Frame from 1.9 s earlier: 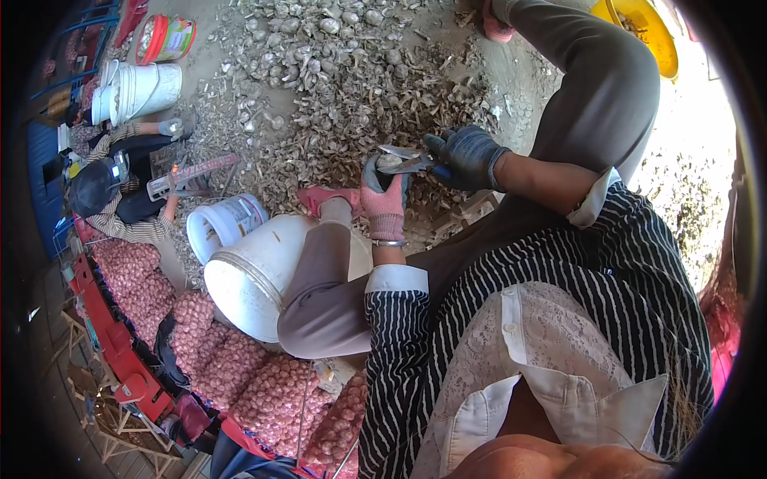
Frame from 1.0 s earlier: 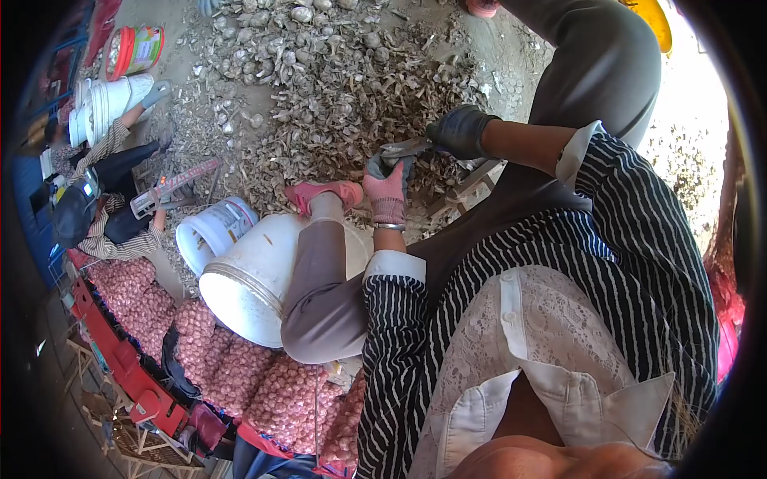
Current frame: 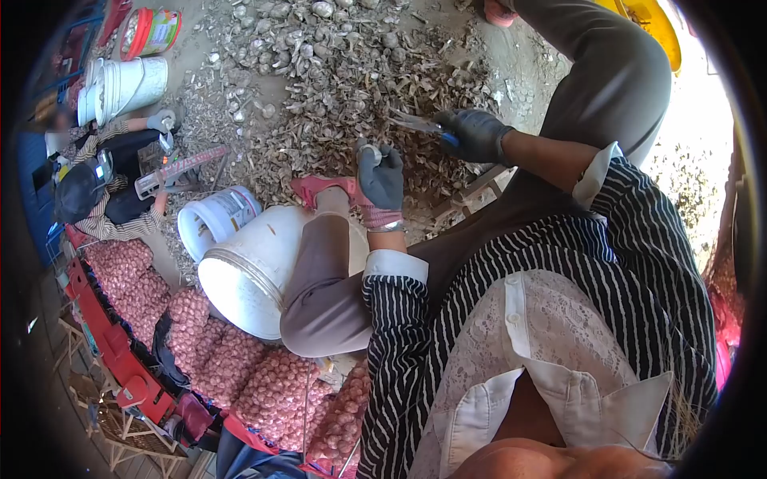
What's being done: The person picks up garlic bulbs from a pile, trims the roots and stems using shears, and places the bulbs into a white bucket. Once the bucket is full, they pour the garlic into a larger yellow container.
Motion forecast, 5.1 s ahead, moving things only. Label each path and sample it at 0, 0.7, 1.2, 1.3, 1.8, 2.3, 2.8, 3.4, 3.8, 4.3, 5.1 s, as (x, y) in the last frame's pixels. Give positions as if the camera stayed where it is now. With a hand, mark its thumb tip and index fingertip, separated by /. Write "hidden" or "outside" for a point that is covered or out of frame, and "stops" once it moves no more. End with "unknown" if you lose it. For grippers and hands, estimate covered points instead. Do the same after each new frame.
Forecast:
shears with blue and red handles: (436, 131) (440, 126) (440, 118) (440, 117) (441, 108) (407, 112) (417, 132) (412, 135) (400, 140) (411, 138) (419, 154)
garlic bulb: (372, 156) (375, 154) (341, 179) (348, 174) (361, 155) (377, 134) (379, 174) (374, 177) (374, 177) (375, 178) hidden
garlic bulb: hidden hidden hidden hidden (359, 112) (358, 109) (353, 147) (350, 155) (371, 152) (353, 155) (375, 162)
left hand: (369, 152)/(366, 142) (366, 158)/(373, 149) (316, 172)/(322, 169) (329, 161)/(329, 161) (365, 107)/(356, 111) (356, 113)/(364, 104) (365, 151)/(364, 145) (358, 158)/(348, 154) (381, 155)/(361, 147) (362, 160)/(354, 151) (382, 171)/(367, 153)
right hand: (446, 144)/(444, 126) (434, 145)/(443, 145) (375, 136)/(385, 128) (401, 152)/(402, 141) (459, 120)/(449, 100) (429, 126)/(424, 98) (434, 154)/(434, 123) (418, 162)/(425, 138) (410, 165)/(416, 144) (409, 162)/(413, 147) (441, 156)/(430, 134)

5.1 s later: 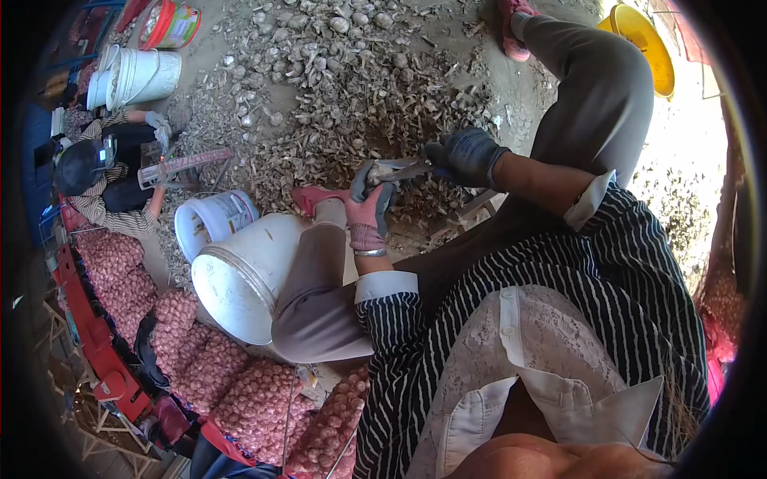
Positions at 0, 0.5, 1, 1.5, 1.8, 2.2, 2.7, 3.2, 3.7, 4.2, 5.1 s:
shears with blue and red handles: (422, 168) (418, 169) (431, 161) (432, 129) (446, 106) (459, 89) (457, 88) (452, 96) (424, 111) (423, 137) (464, 93)
garlic bulb: (379, 174) (381, 176) (396, 178) (228, 280) hidden hidden hidden hidden hidden hidden hidden
garlic bulb: hidden hidden hidden hidden hidden hidden (405, 104) (395, 102) (378, 105) (388, 145) (398, 126)
left hand: (384, 182)/(371, 164) (395, 180)/(377, 164) (415, 187)/(419, 183) (240, 273)/(220, 268) (294, 179)/(279, 163) (414, 125)/(387, 112) (409, 116)/(394, 107) (401, 110)/(396, 104) (374, 106)/(371, 89) (362, 133)/(382, 121) (382, 106)/(392, 104)
right hand: (442, 171)/(433, 150) (440, 174)/(430, 150) (453, 165)/(448, 153) (432, 144)/(436, 137) (426, 113)/(432, 122) (437, 90)/(438, 99) (440, 92)/(440, 102) (434, 102)/(438, 110) (431, 125)/(432, 103) (434, 145)/(437, 123) (443, 97)/(442, 107)

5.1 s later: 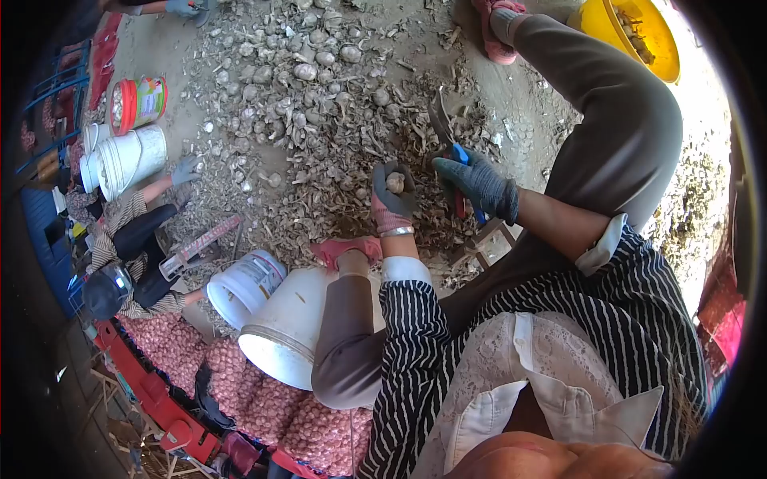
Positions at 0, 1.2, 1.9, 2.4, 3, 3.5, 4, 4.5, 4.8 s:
shears with blue and red handles: (455, 148) (417, 191) (426, 206) (430, 185) (438, 165) (441, 157) (483, 162) (469, 141) (469, 141)
garlic bulb: (395, 183) (385, 216) (328, 312) hidden hidden hidden hidden hidden hidden
garlic bulb: hidden (368, 193) (301, 302) hidden hidden hidden hidden hidden hidden
left hand: (374, 166)/(384, 161) (348, 199)/(361, 182) (304, 310)/(300, 294) (276, 259)/(257, 249) (425, 165)/(399, 149) (382, 214)/(378, 202) (259, 330)/(251, 319) (301, 253)/(287, 252) (290, 253)/(282, 255)
right hand: (434, 162)/(435, 167) (431, 216)/(431, 191) (421, 241)/(426, 236) (413, 208)/(418, 207) (417, 178)/(421, 178) (425, 170)/(431, 169) (472, 171)/(474, 137) (453, 203)/(442, 178) (422, 224)/(405, 209)

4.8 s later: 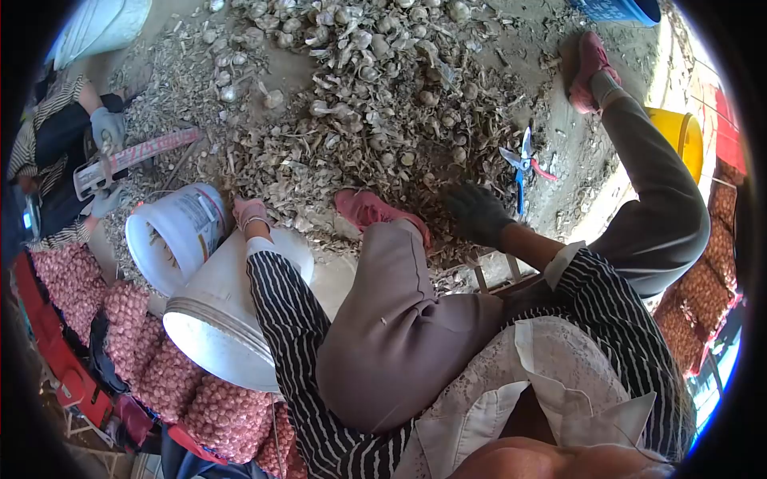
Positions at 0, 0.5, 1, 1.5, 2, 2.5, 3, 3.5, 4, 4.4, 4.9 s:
handful of garlic bulbs: (254, 206) (266, 202) (327, 186) (320, 199) (313, 213) (306, 226) (308, 230) (310, 233) (298, 242) (250, 352) outside
garlic bulb: (407, 158) (407, 158) (407, 158) hidden hidden hidden hidden (368, 156) hidden hidden hidden
left hand: (252, 200)/(238, 200) (263, 193)/(268, 193) (333, 190)/(321, 176) (303, 195)/(284, 183) (341, 180)/(323, 163) (316, 220)/(308, 210) (329, 200)/(311, 195) (310, 222)/(302, 212) (287, 236)/(276, 220) (217, 348)/(232, 352) outside
right hand: (458, 220)/(447, 197) (456, 163)/(440, 142) (436, 136)/(425, 118) (424, 148)/(411, 134) (414, 165)/(398, 154) (394, 156)/(374, 151) (384, 175)/(367, 175) (374, 157)/(352, 150) (394, 141)/(382, 134) unknown

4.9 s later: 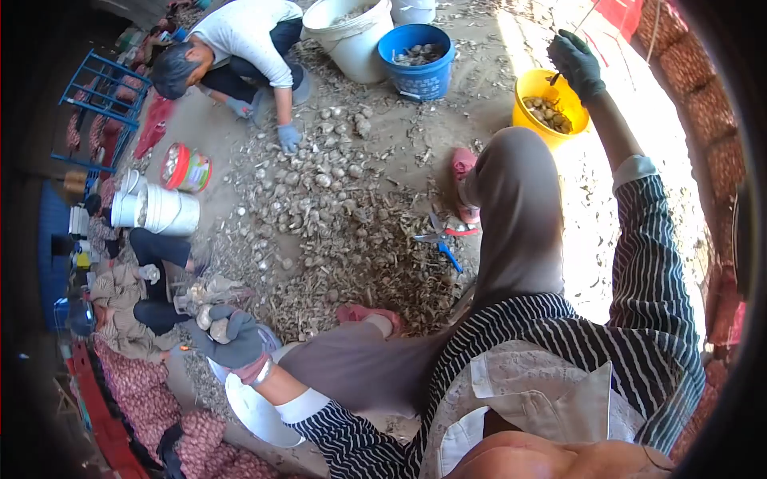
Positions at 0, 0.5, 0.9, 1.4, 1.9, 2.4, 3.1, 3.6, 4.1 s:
yellow bucket: (550, 108) (547, 109) (552, 114) (465, 111) (409, 114) (417, 118) stops
handful of garlic bulbs: (215, 321) (257, 276) (260, 286) (266, 279) (321, 239) (377, 116) hidden hidden hidden
left hand: (192, 324)/(200, 318) (234, 277)/(242, 271) (239, 286)/(243, 269) (247, 276)/(252, 258) (303, 224)/(312, 209) (292, 165)/(301, 161) (207, 362)/(205, 344) (321, 333)/(312, 314) (322, 329)/(309, 309)
right hand: (560, 38)/(554, 33) (523, 97)/(533, 87) (520, 108)/(524, 106) (427, 133)/(429, 127) (424, 125)/(414, 121) (431, 220)/(409, 182) (338, 191)/(344, 179) (315, 179)/(321, 173) (288, 171)/(283, 178)

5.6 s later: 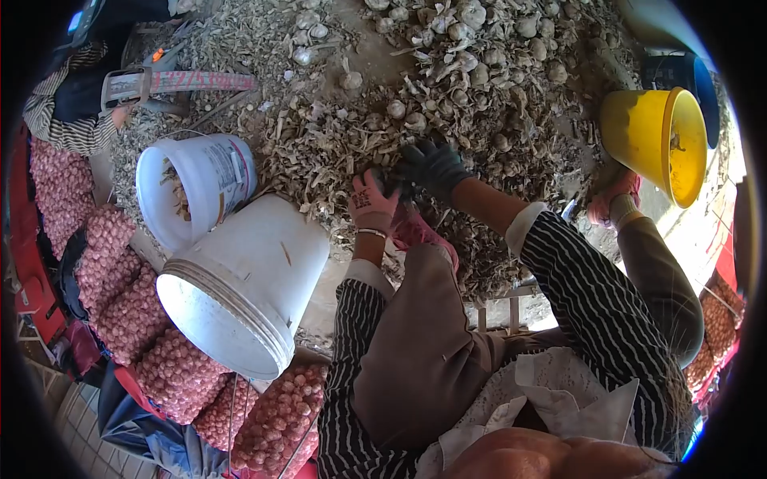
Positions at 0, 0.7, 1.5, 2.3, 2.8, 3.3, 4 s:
handful of small garlic bulbs: hidden hidden hidden (342, 168) (364, 170) (386, 181) hidden
garlic bulbs with stems: (405, 115) (405, 115) hidden (368, 135) (376, 127) (387, 148) hidden
left hand: (395, 190)/(372, 176) (302, 183)/(286, 171) (380, 163)/(360, 144) (357, 162)/(347, 151) (355, 159)/(353, 150) (382, 161)/(366, 144) (692, 127)/(684, 113)
right hand: (422, 172)/(400, 166) (418, 141)/(399, 131) (401, 121)/(383, 111) (379, 138)/(362, 121) (372, 149)/(365, 131) (384, 168)/(379, 142) (695, 170)/(705, 159)

